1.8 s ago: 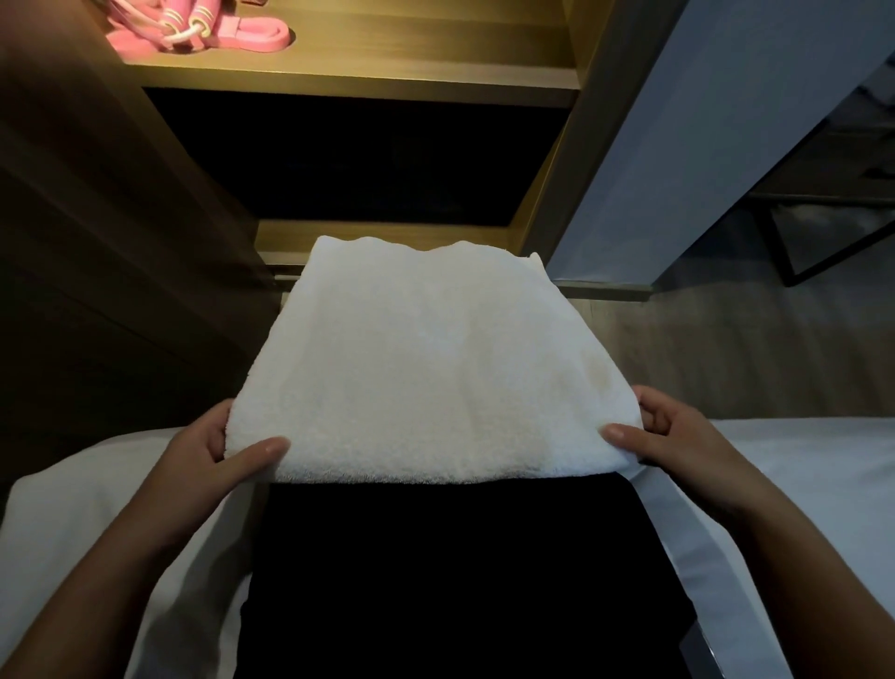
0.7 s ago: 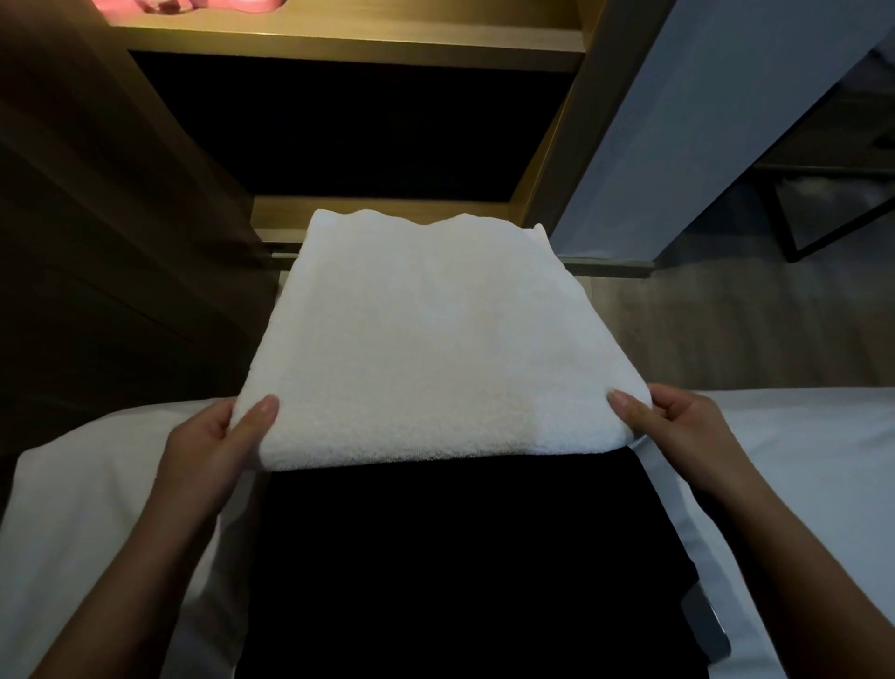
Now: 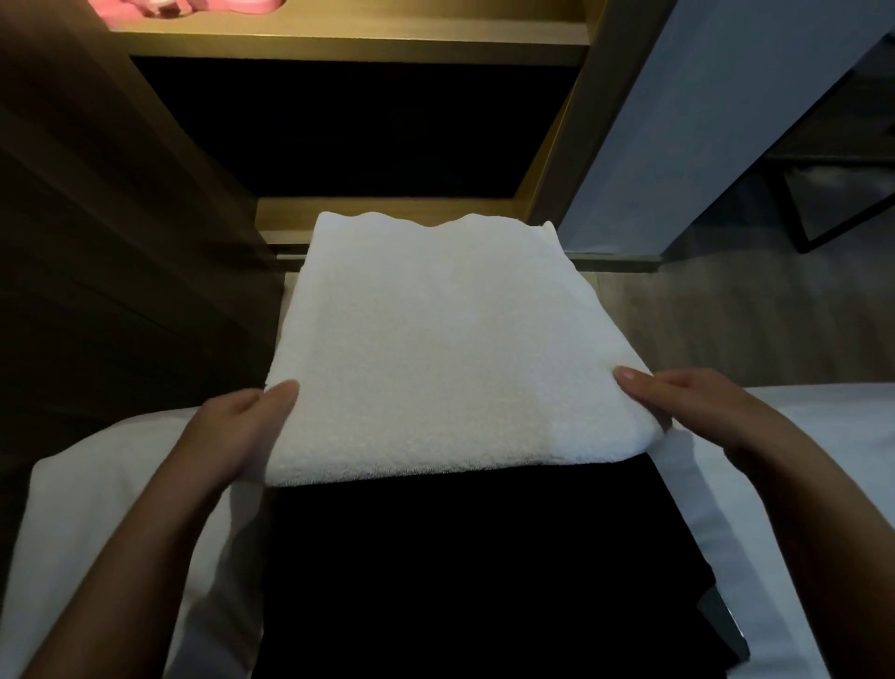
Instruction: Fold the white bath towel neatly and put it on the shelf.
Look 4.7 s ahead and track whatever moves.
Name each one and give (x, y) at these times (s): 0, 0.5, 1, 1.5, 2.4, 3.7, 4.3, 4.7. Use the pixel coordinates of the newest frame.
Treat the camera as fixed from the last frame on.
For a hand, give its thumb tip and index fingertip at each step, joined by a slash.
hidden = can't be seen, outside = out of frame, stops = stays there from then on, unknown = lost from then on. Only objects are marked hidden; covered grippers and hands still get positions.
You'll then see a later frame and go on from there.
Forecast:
white bath towel: (450, 350) (448, 352) (449, 347) (443, 352) (448, 354) (444, 355) (444, 344) (443, 329)
left hand: (291, 378)/(291, 407) (291, 360)/(301, 383) (285, 367)/(293, 396) (286, 311)/(296, 343) (319, 229)/(311, 254) (289, 250)/(295, 290) (304, 276)/(311, 315) (313, 267)/(298, 297)
right hand: (619, 366)/(623, 405) (596, 339)/(593, 364) (599, 322)/(593, 346) (572, 284)/(569, 307) (538, 215)/(546, 240) (569, 229)/(550, 265) (561, 251)/(547, 289) (555, 256)/(564, 285)

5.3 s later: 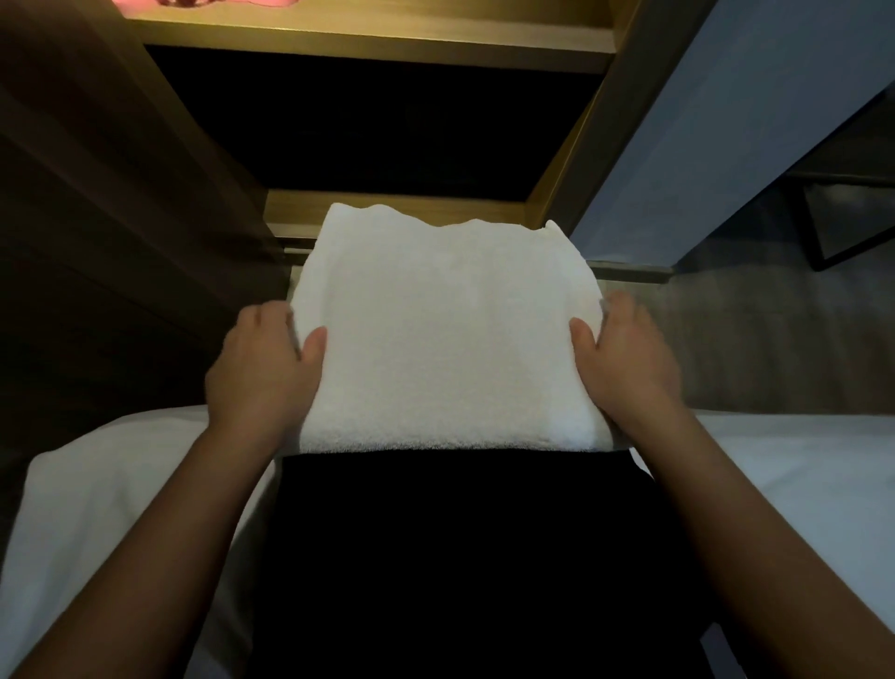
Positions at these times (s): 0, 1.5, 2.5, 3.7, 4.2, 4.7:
white bath towel: (447, 336) (448, 327) (445, 326) (444, 323) (463, 324) (449, 342)
left hand: (323, 326)/(293, 319) (318, 429)/(333, 363) (400, 314)/(370, 269) (314, 393)/(314, 341) (252, 278)/(279, 283) (250, 404)/(272, 374)
right hand: (572, 316)/(602, 298) (567, 403)/(543, 344) (505, 319)/(527, 274) (580, 379)/(584, 333) (665, 302)/(641, 284) (622, 350)/(606, 334)

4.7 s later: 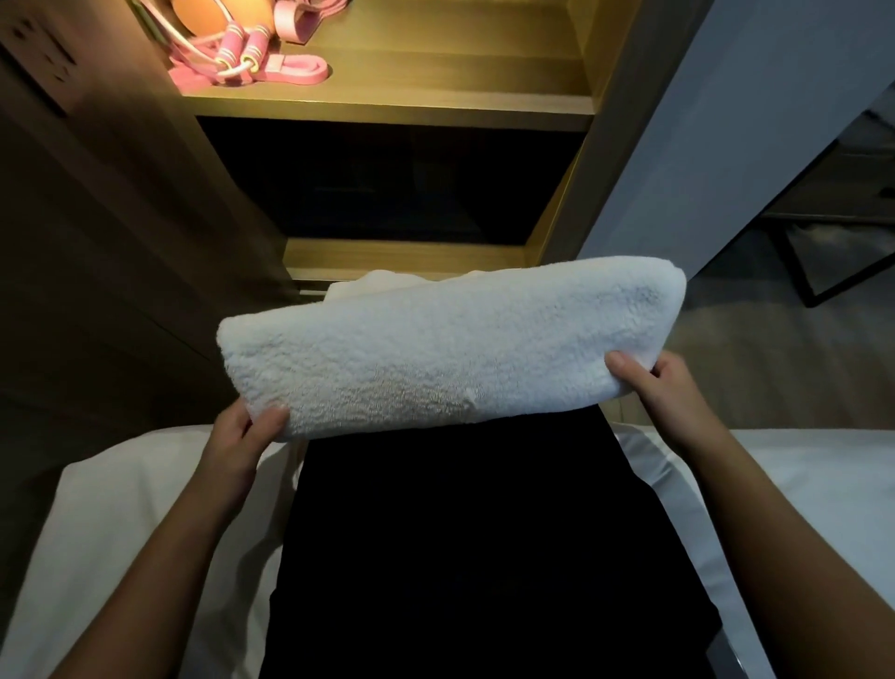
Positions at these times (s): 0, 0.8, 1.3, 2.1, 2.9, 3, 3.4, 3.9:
white bath towel: (454, 350) (461, 328) (456, 320) (458, 318) (451, 327) stops
left hand: (276, 403)/(294, 382) (292, 288)/(311, 329) (292, 301)/(303, 321) (443, 284)/(444, 259) (402, 276)/(384, 240) (451, 298)/(439, 264) (397, 275)/(387, 273) (436, 301)/(430, 272)
right hand: (611, 354)/(598, 344) (614, 296)/(610, 311) (595, 290)/(594, 280) (492, 290)/(485, 254) (483, 292)/(495, 268) (479, 297)/(482, 270) (486, 290)/(504, 270) (455, 300)/(455, 275)

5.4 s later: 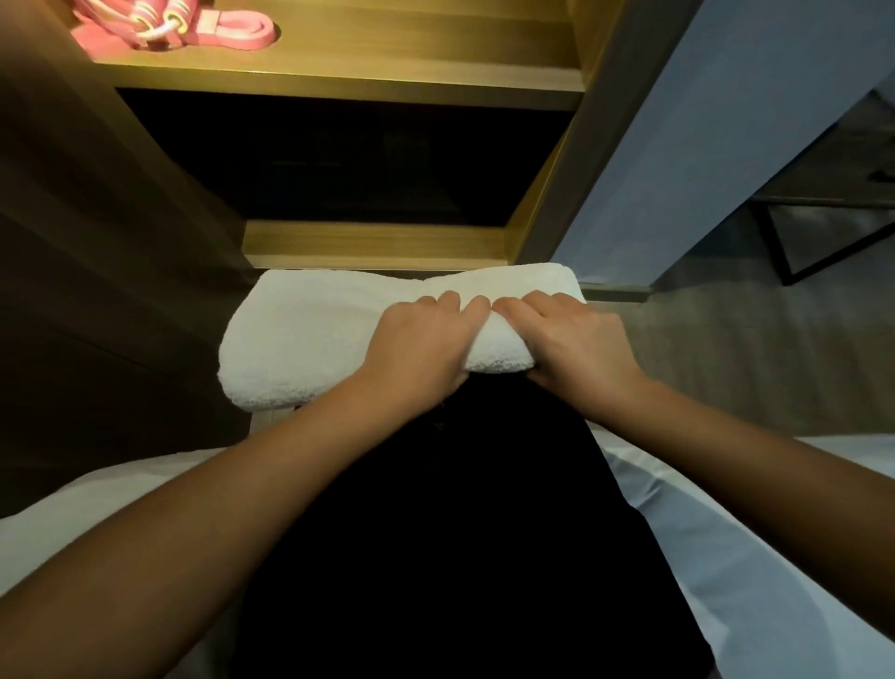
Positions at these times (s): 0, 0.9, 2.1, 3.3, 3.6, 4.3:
white bath towel: (403, 330) (419, 323) (419, 335) (432, 365) stops
left hand: (463, 353)/(473, 301) (383, 371)/(389, 316) (273, 310)/(259, 326) (439, 354)/(432, 304) (389, 343)/(368, 294) (415, 288)/(409, 304)
right hand: (510, 358)/(498, 308) (471, 370)/(446, 289) (544, 292)/(567, 277) (445, 347)/(447, 295) (462, 334)/(481, 289) (447, 284)/(451, 300)

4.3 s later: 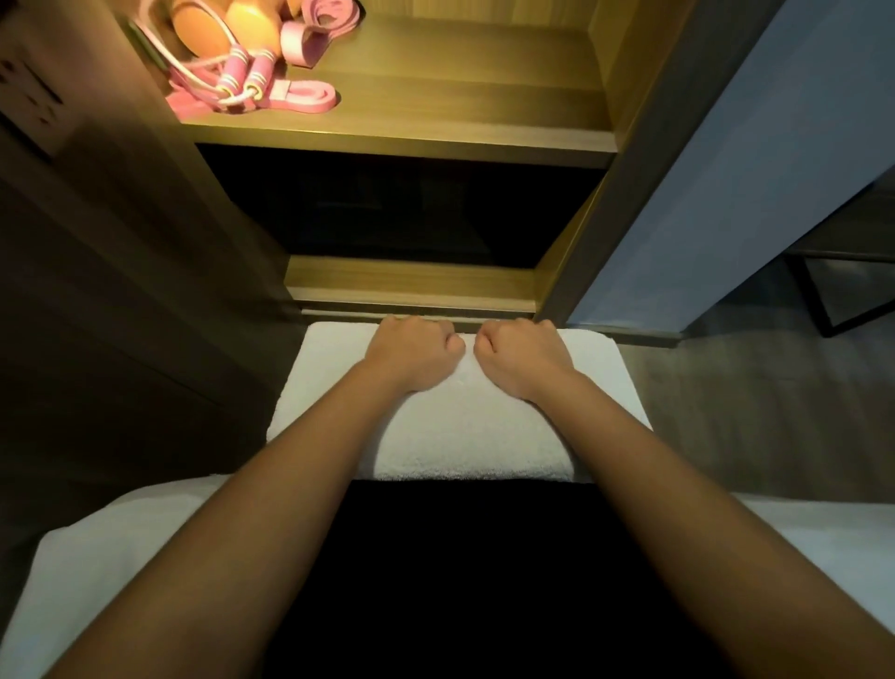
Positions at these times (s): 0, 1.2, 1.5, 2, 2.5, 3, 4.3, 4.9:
white bath towel: (459, 406) (467, 415) (466, 422) (460, 431) (465, 421) (463, 412) (475, 129) (480, 99)
left hand: (451, 330)/(443, 344) (453, 317)/(440, 338) (440, 318)/(417, 350) (409, 333)/(400, 366) (400, 320)/(383, 341) (346, 332)/(340, 372) (350, 76)/(348, 109) (381, 54)/(364, 91)
right hand: (481, 327)/(483, 342) (465, 320)/(471, 348) (482, 316)/(497, 351) (500, 323)/(520, 364) (526, 317)/(540, 356) (581, 338)/(575, 372) (605, 105)/(613, 118) (583, 79)/(604, 90)

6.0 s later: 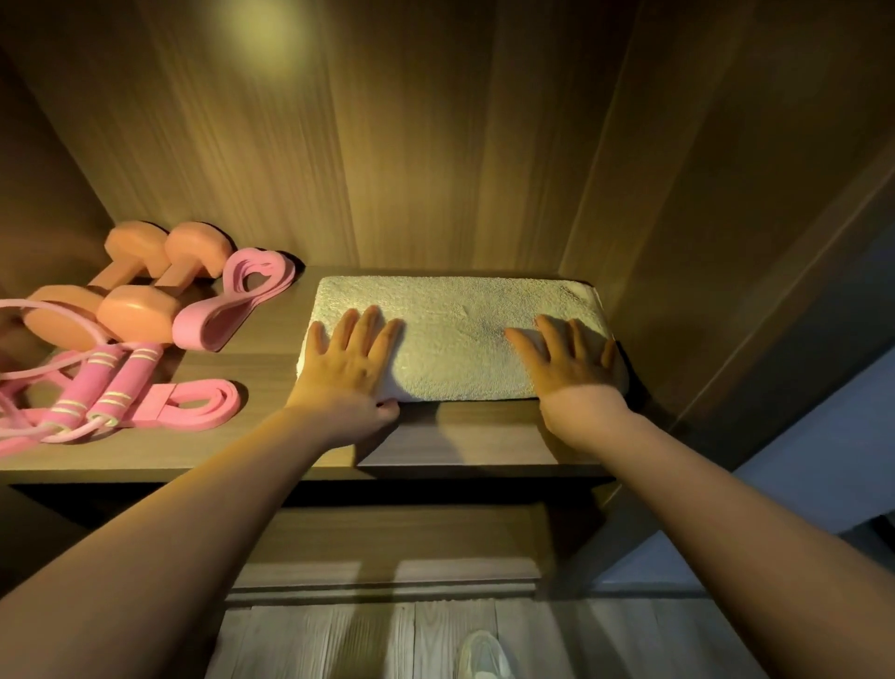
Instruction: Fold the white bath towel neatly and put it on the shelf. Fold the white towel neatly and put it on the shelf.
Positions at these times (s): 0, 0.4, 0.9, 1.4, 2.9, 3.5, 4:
white bath towel: (456, 337) (455, 301) (454, 283) (462, 268) stops
left hand: (401, 400)/(397, 311) (404, 356)/(402, 280) (406, 335)/(404, 260) (427, 334)/(427, 263) (577, 501)/(509, 342) outside outside
right hand: (571, 395)/(508, 321) (548, 348)/(503, 290) (530, 333)/(497, 273) (478, 316)/(485, 270) (657, 510)/(643, 376) outside outside

